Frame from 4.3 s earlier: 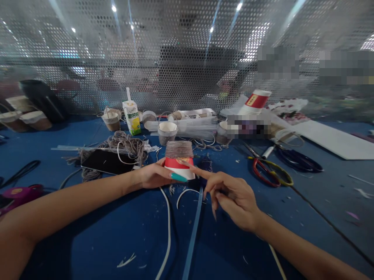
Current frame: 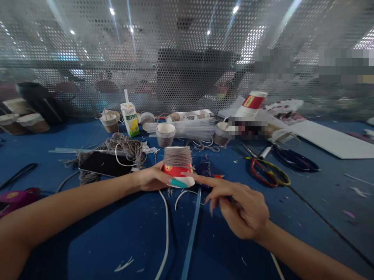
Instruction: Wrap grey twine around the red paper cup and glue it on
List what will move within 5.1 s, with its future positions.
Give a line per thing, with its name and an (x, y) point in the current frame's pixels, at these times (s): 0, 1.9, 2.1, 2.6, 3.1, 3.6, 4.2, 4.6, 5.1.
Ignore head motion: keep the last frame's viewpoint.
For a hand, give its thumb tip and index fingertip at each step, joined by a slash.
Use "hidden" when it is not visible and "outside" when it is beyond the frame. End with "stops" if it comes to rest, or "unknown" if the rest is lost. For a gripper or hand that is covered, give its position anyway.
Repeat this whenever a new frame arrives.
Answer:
red paper cup wrapped in grey twine: (178, 166) (177, 163) (176, 163) (177, 163) (176, 163) (175, 162) (170, 152) (175, 158) (177, 164)
blue hot glue gun: (205, 172) (232, 201) (229, 204) (227, 205) (227, 205) (229, 202) (217, 172) (207, 183) (200, 183)
left hand: (177, 183)/(191, 170) (180, 180)/(189, 164) (181, 181)/(190, 164) (180, 183)/(190, 165) (179, 183)/(189, 164) (179, 182)/(189, 166) (174, 165)/(180, 160) (178, 173)/(184, 162) (176, 181)/(188, 170)
right hand: (222, 191)/(214, 200) (216, 195)/(220, 196) (214, 196)/(220, 200) (216, 193)/(227, 206) (218, 193)/(230, 207) (220, 191)/(235, 206) (209, 175)/(224, 174) (206, 189)/(210, 169) (216, 206)/(207, 199)

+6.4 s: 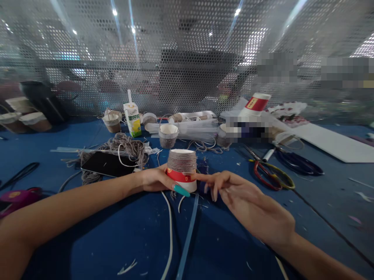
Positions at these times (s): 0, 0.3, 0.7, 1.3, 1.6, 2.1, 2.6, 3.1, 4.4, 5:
red paper cup wrapped in grey twine: (182, 170) (182, 170) (183, 170) (184, 171) (183, 171) (175, 158) (178, 166) (172, 152) (174, 159) (174, 159)
grey twine strand: hidden hidden hidden hidden hidden hidden (200, 159) (194, 155) (205, 131) (196, 119)
left hand: (179, 188)/(195, 171) (180, 187)/(195, 172) (181, 187)/(196, 172) (182, 189)/(196, 174) (181, 189)/(196, 174) (172, 171)/(191, 163) (177, 186)/(191, 172) (187, 166)/(177, 149) (201, 130)/(203, 131) (180, 74)/(178, 73)
right hand: (237, 187)/(222, 190) (248, 170)/(236, 186) (243, 184)/(221, 192) (232, 180)/(221, 191) (240, 167)/(231, 182) (240, 161)/(234, 172) (213, 163)/(213, 159) (192, 157)/(192, 151) (212, 128)/(210, 120) (197, 138)/(195, 135)

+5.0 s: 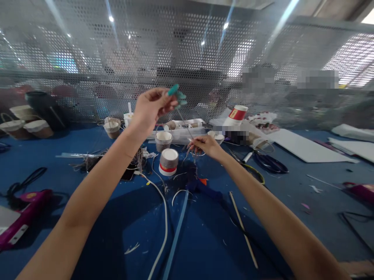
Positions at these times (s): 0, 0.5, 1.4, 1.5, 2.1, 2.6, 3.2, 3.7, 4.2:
grey twine strand: (187, 128) (162, 105) (181, 115) (182, 115) (185, 131) (179, 130) (168, 129) (179, 132) (180, 132)
left hand: (173, 96)/(171, 97) (84, 24)/outside (184, 91)/(185, 102) (172, 93)/(175, 108) (176, 130)/(179, 133) (172, 130)/(175, 135) (162, 110)/(167, 113) (173, 123)/(179, 122) (177, 128)/(183, 126)

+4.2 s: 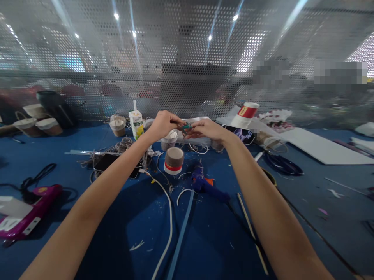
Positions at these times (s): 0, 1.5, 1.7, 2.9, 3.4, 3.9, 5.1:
grey twine strand: (185, 131) (187, 123) (184, 124) (188, 123) (191, 134) (189, 132) (206, 163)
left hand: (182, 127)/(188, 124) (185, 115)/(189, 119) (189, 115)/(193, 118) (177, 120)/(181, 121) (187, 138)/(196, 121) (179, 131)/(188, 123) (178, 154)/(176, 138)
right hand: (189, 131)/(186, 134) (193, 131)/(191, 120) (183, 130)/(183, 117) (193, 124)/(190, 125) (188, 135)/(192, 137) (190, 129)/(192, 132) (220, 153)/(213, 151)

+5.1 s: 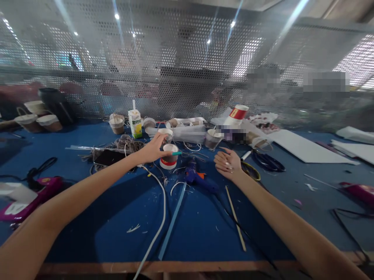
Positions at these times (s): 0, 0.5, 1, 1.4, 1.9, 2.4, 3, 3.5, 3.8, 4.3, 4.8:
blue hot glue gun: (198, 180) (198, 180) (197, 179) (197, 174) (218, 167) (211, 178) (211, 178) (212, 177) (212, 175) (210, 168) (210, 174)
grey twine strand: (199, 158) (201, 156) (186, 156) stops
left hand: (174, 150)/(173, 135) (177, 162)/(171, 139) (177, 171)/(180, 151) (177, 164)/(176, 151) (174, 164)/(177, 153) (175, 169)/(180, 156) (176, 170)/(180, 156) (175, 169)/(180, 156) (176, 168)/(181, 156) (177, 169)/(176, 150) (172, 175)/(178, 151)
right hand: (212, 150)/(206, 148) (204, 160)/(208, 166) (205, 186)/(202, 177) (204, 178)/(201, 174) (204, 171)/(207, 175) (200, 176)/(204, 182) (202, 178)/(207, 183) (203, 176)/(208, 182) (204, 175)/(210, 181) (207, 169)/(212, 170) (217, 181)/(218, 172)

